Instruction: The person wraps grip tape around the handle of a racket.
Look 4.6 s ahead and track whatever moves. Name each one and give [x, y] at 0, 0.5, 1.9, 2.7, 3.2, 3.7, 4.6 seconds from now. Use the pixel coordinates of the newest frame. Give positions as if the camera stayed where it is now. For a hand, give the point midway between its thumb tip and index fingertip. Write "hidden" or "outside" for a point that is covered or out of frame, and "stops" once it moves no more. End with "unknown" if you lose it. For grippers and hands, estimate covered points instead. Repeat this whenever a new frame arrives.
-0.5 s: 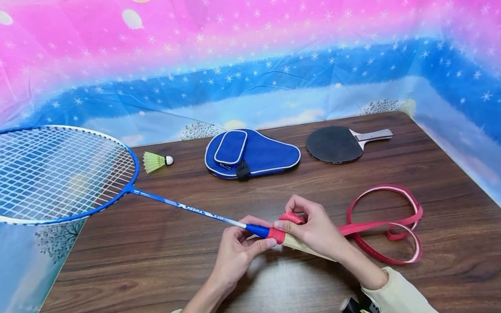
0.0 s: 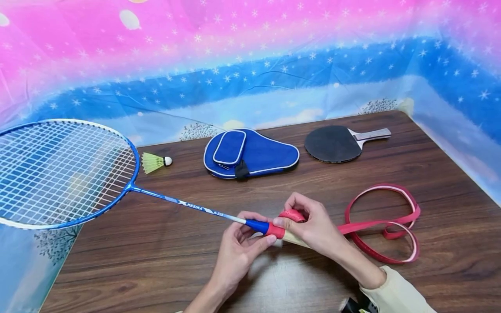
blue and white badminton racket: [170, 199] [170, 199] [163, 201] [161, 205] [158, 206] [160, 205] [164, 203]

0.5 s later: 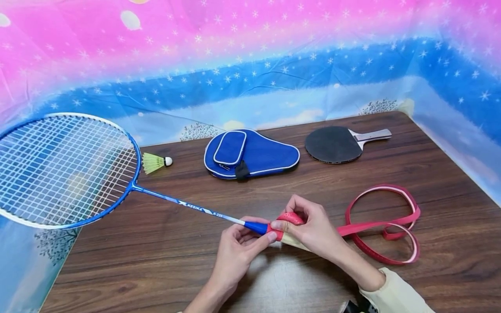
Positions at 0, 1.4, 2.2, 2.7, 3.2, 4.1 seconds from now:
blue and white badminton racket: [171, 199] [164, 201] [162, 205] [159, 206] [160, 205] [165, 204]

